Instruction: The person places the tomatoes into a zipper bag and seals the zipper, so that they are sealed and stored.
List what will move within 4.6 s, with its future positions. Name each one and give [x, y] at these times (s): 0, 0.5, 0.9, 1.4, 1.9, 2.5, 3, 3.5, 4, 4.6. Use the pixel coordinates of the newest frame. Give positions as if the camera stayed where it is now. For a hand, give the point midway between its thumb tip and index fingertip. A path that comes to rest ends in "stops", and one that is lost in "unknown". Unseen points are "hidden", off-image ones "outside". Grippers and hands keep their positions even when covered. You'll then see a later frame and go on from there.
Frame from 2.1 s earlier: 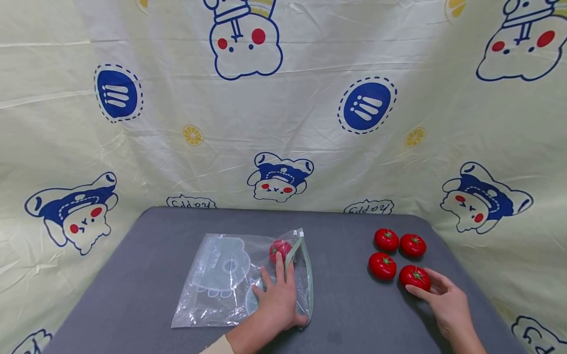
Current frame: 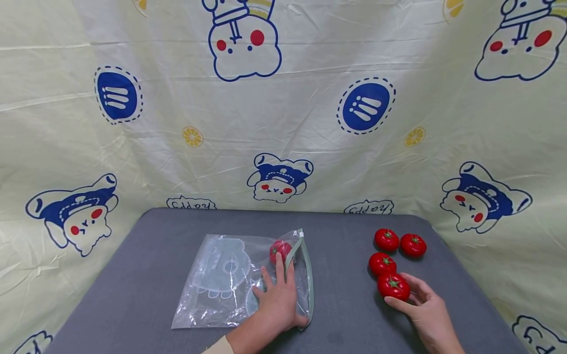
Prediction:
red tomato: [393, 287] [381, 288] [371, 286] [359, 283] [344, 280] [329, 275] [321, 273] [315, 272] [309, 271] [305, 267]
right hand: [399, 278] [387, 279] [378, 279] [367, 277] [355, 273] [341, 269] [333, 268] [328, 267] [322, 267] [318, 265]

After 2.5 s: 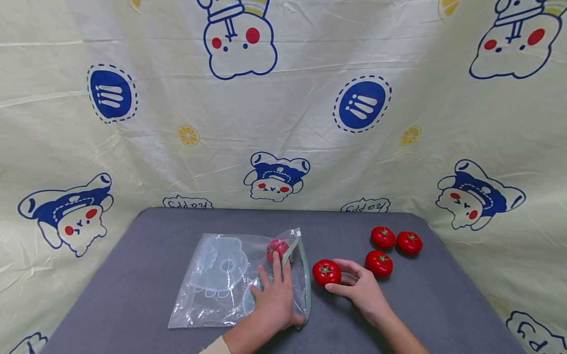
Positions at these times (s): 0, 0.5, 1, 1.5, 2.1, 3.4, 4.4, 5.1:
red tomato: [326, 273] [318, 271] [312, 270] [306, 269] [302, 266] [293, 261] [286, 256] [285, 256]
red tomato: [278, 251] [278, 251] [278, 251] [278, 251] [278, 251] [270, 248] [259, 251] [259, 251]
right hand: [338, 268] [330, 266] [325, 266] [319, 266] [315, 263] [309, 259] [306, 257] [317, 257]

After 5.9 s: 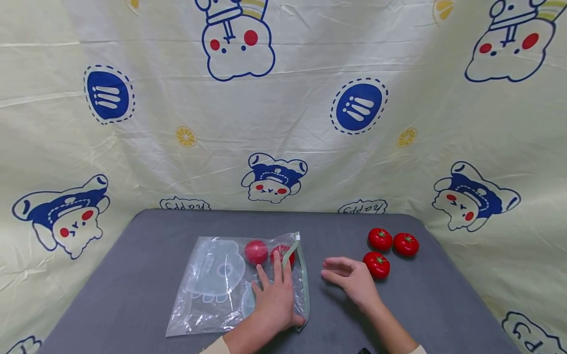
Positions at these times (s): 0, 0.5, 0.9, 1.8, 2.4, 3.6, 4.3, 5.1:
right hand: [332, 264] [348, 265] [368, 260] [384, 253] [381, 257] [382, 259] [380, 259] [376, 261]

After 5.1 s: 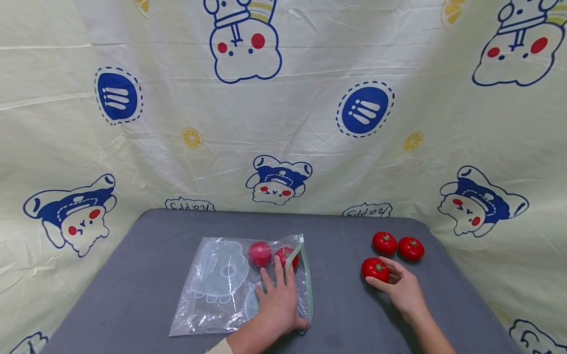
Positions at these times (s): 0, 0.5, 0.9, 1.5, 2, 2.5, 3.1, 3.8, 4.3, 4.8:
red tomato: [375, 271] [367, 272] [359, 273] [346, 274] [337, 274] [328, 274] [322, 273] [314, 272] [307, 270] [303, 269]
right hand: [380, 264] [373, 265] [366, 267] [354, 269] [347, 269] [339, 269] [333, 268] [325, 266] [319, 266] [316, 265]

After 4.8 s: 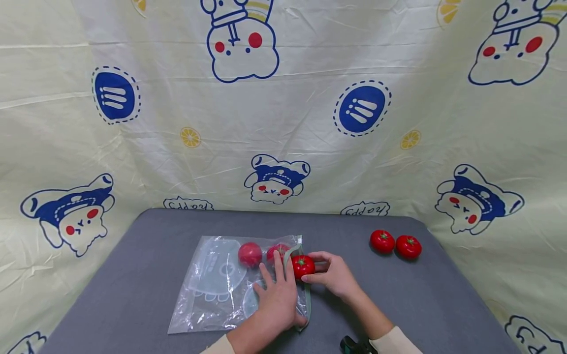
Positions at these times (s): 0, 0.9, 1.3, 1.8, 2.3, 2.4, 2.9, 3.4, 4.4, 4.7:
red tomato: [278, 255] [273, 251] [271, 252] [267, 249] [264, 249] stops
red tomato: [301, 267] [297, 262] [294, 261] [291, 258] [288, 256] stops
red tomato: [250, 255] [249, 254] [247, 254] [242, 254] [239, 253] stops
right hand: [314, 263] [310, 260] [309, 260] [307, 259] [306, 258] [305, 258] [304, 257] [308, 258] [350, 246] [367, 237]

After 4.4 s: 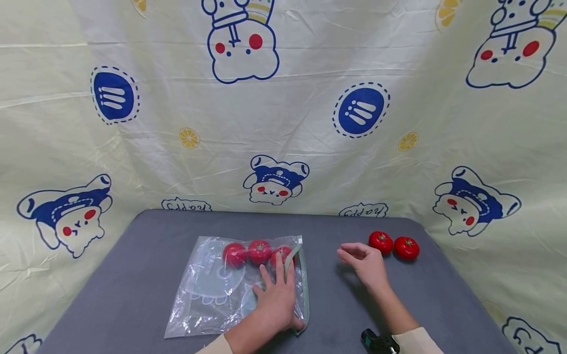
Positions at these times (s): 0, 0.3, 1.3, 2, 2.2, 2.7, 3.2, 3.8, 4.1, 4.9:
right hand: [349, 247] [366, 238] [409, 229] [413, 237] [414, 239] [416, 241] stops

